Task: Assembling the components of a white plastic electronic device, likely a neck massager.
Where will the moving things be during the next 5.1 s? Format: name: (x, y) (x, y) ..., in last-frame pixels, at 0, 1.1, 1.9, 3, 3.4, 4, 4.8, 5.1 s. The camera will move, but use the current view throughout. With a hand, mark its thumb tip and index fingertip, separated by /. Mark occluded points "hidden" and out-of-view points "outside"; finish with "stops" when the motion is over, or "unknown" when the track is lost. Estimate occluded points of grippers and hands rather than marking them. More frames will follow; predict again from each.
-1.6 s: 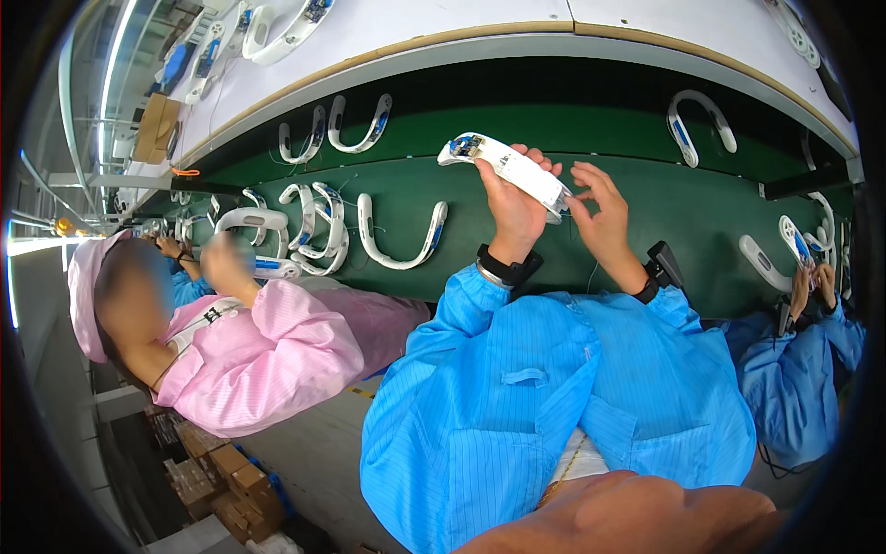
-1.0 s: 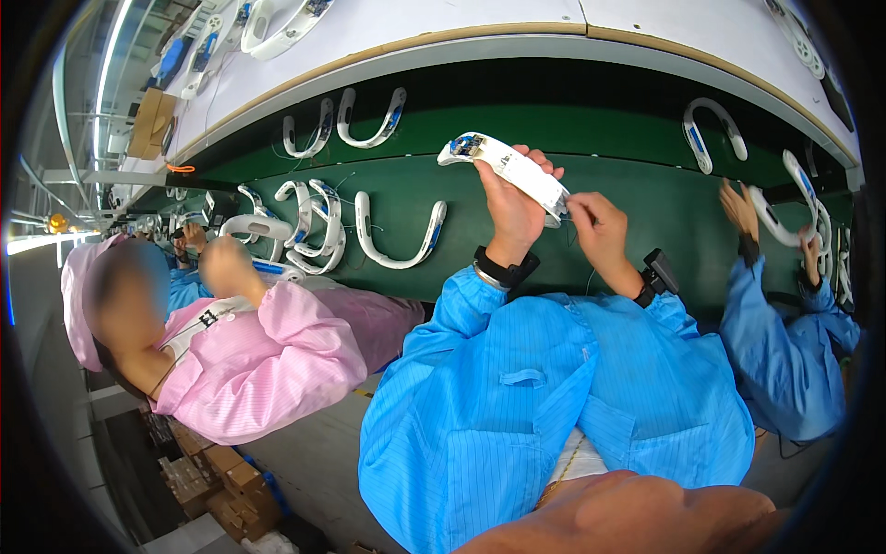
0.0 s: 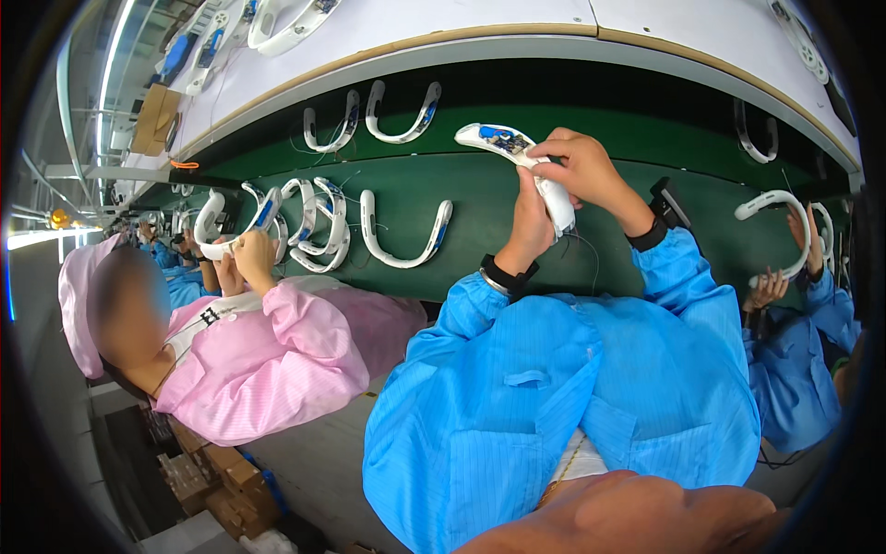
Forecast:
white U-shaped neck device: (537, 162) (547, 169) (592, 192) (600, 188) (633, 204) (656, 228) (645, 211) (629, 188)
left hand: (513, 168)/(564, 167) (479, 126)/(494, 128) (493, 143)/(529, 141) (523, 157)/(563, 152) (540, 171)/(585, 163) (547, 182)/(592, 176) (551, 179)/(591, 167) (552, 173)/(591, 157)
right hand: (543, 175)/(541, 157) (689, 209)/(679, 193) (596, 221)/(598, 222) (585, 222)/(594, 218) (609, 226)/(615, 216) (626, 238)/(626, 231) (621, 224)/(626, 216) (611, 218)/(618, 210)

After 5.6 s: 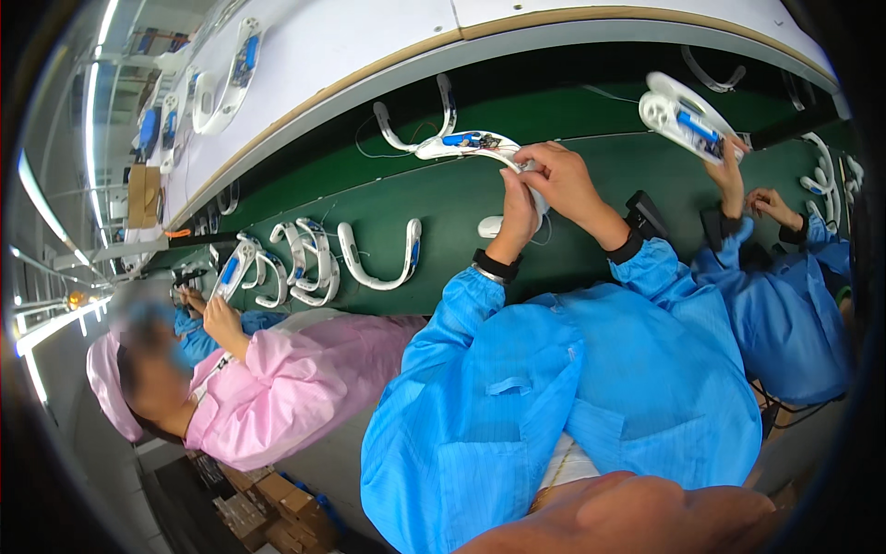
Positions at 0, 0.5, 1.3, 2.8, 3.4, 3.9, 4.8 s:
white U-shaped neck device: (515, 158) (596, 118) (633, 95) (702, 111) stops
white U-shaped neck device: (413, 145) (413, 145) hidden (500, 197) (526, 198) (523, 195) (490, 186)
left hand: (500, 171)/(537, 154) (602, 155)/(601, 155) (472, 122)/(466, 116) (496, 172)/(506, 161) (548, 199)/(549, 195) (539, 187)/(540, 181) (434, 148)/(450, 150)
right hand: (527, 179)/(523, 156) (620, 107)/(624, 99) (638, 97)/(656, 94) (616, 148)/(625, 145) (580, 122)/(583, 127) (536, 150)/(529, 135) (540, 201)/(537, 201)

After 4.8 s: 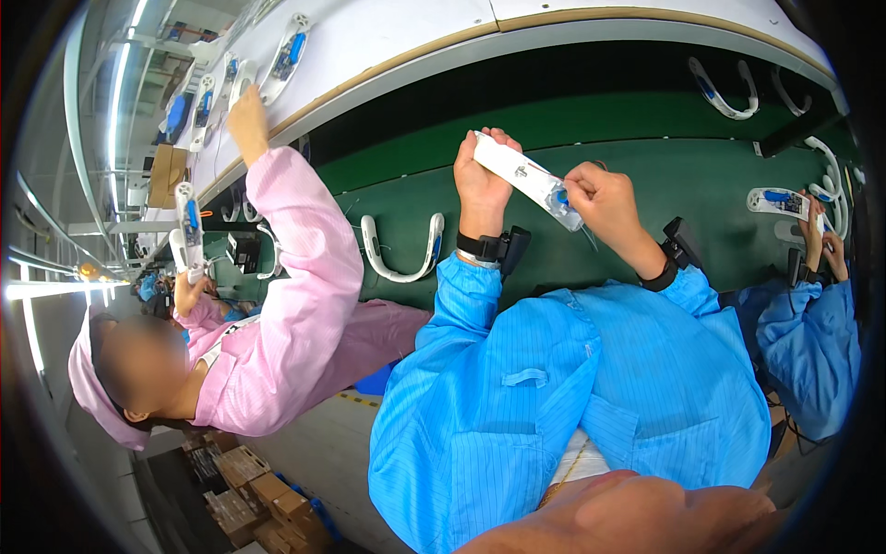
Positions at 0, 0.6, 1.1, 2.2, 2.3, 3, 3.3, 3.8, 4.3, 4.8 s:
white U-shaped neck device: (523, 175) (506, 161) (500, 164) (481, 161) (479, 159) (492, 160) (505, 172) (479, 180) (467, 171) (481, 176)
left hand: (470, 134)/(486, 136) (466, 140)/(488, 136) (455, 149)/(484, 140) (442, 157)/(474, 140) (442, 157)/(477, 140) (470, 153)/(509, 150) (481, 145)/(516, 147) (416, 158)/(436, 152) (407, 169)/(433, 149) (425, 156)/(455, 140)
right hand: (574, 188)/(570, 189) (550, 182)/(561, 176) (553, 176)/(544, 154) (529, 175)/(517, 163) (525, 173)/(515, 157) (490, 136)/(490, 136) (490, 82)/(491, 80) (557, 204)/(532, 227) (577, 168)/(574, 173) (535, 213)/(550, 223)

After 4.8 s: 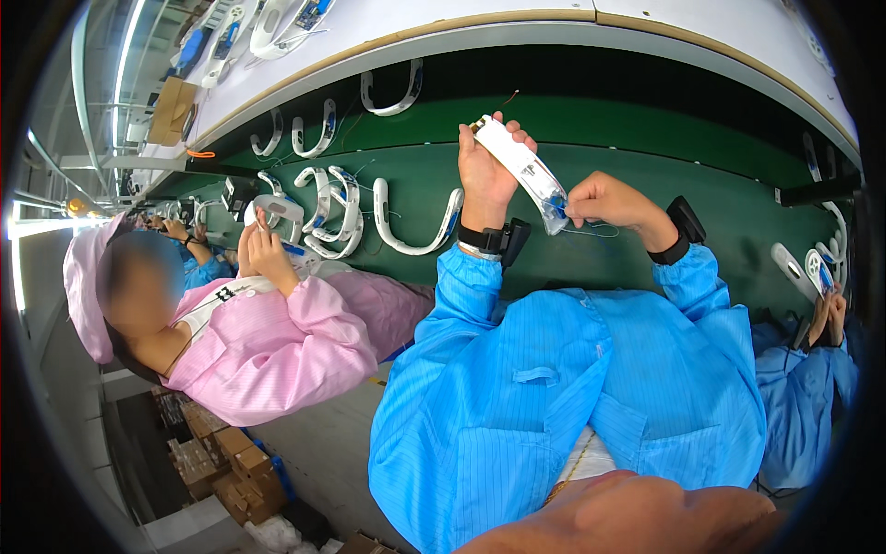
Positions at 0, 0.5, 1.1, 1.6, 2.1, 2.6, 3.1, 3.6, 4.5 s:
white U-shaped neck device: (521, 165) (526, 168) (531, 162) (528, 153) (530, 147) (577, 166) (617, 136) (653, 142) (692, 139)
white U-shaped neck device: (390, 111) (390, 111) (390, 111) (390, 111) (390, 111) (390, 111) (390, 111) (428, 117) (503, 136)
left hand: (460, 130)/(500, 121) (464, 131)/(500, 121) (474, 133)/(512, 126) (483, 146)/(524, 130) (544, 164)/(536, 129) (592, 189)/(597, 170) (623, 136)/(612, 124) (512, 98)/(508, 96) (528, 136)/(522, 123)
right hand: (571, 217)/(584, 230) (576, 207)/(583, 223) (564, 199)/(569, 213) (559, 189)/(571, 181) (572, 186)/(576, 167) (574, 146)/(572, 140) (630, 114)/(637, 106) (676, 111)/(683, 109) (625, 129)/(608, 134)

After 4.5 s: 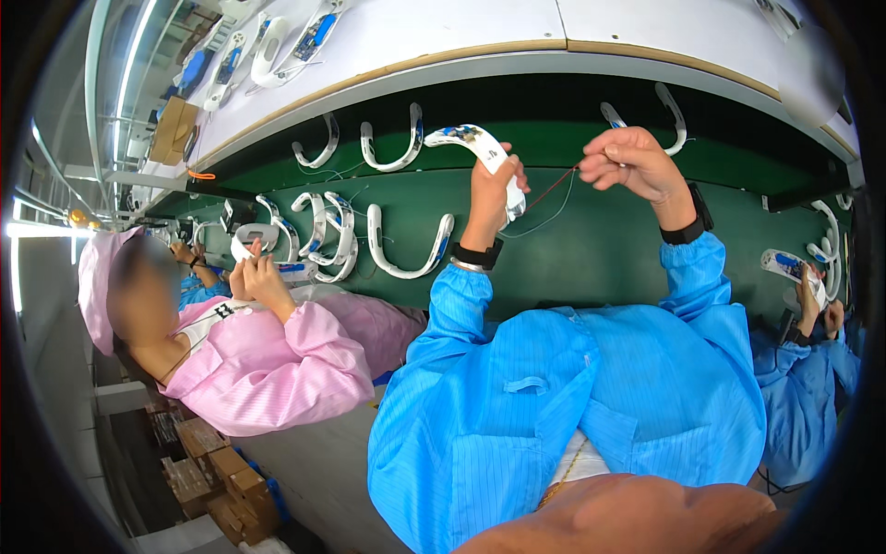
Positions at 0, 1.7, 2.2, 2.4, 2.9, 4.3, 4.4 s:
white U-shaped neck device: (491, 155) (431, 288) (380, 239) (373, 223) (366, 202) (349, 208) (352, 206)
right hand: (605, 150)/(589, 155) (522, 251)/(529, 258) (492, 231)/(502, 237) (495, 221)/(501, 224) (481, 215)/(488, 219) (465, 214)/(459, 203) (466, 217)/(461, 206)

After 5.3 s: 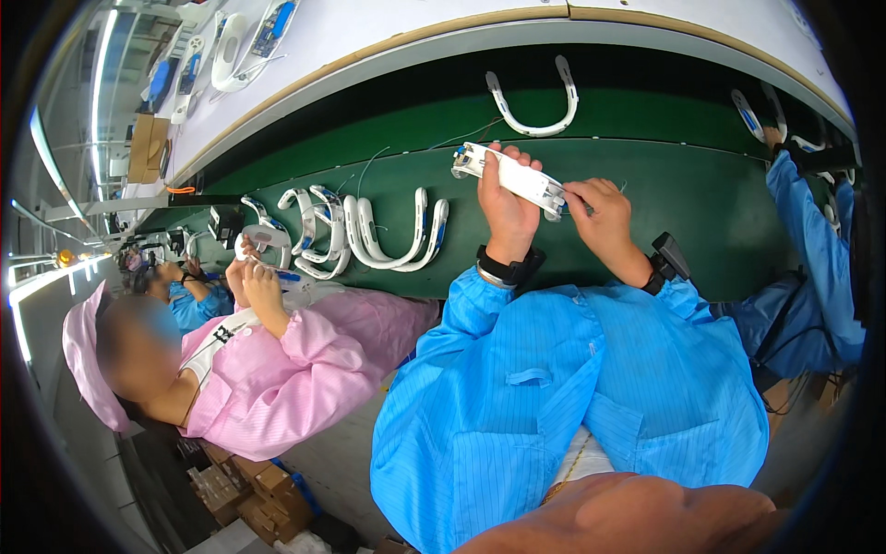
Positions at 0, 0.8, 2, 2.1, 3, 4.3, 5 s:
white U-shaped neck device: (518, 177) (450, 151) (483, 159) (487, 158) (493, 159) (523, 194) (492, 151)
white U-shaped neck device: (536, 130) (572, 135) (593, 269) (593, 269) (593, 269) (593, 269) hidden
left hand: (486, 157)/(497, 149) (411, 160)/(468, 137) (428, 154)/(473, 131) (436, 156)/(480, 133) (469, 173)/(510, 145) (510, 159)/(523, 148) (440, 116)/(458, 117)
right hand: (569, 199)/(572, 194) (588, 144)/(580, 138) (542, 183)/(544, 185) (547, 180)/(549, 180) (557, 191)/(556, 168) (552, 99)/(545, 94) (647, 169)/(636, 161)

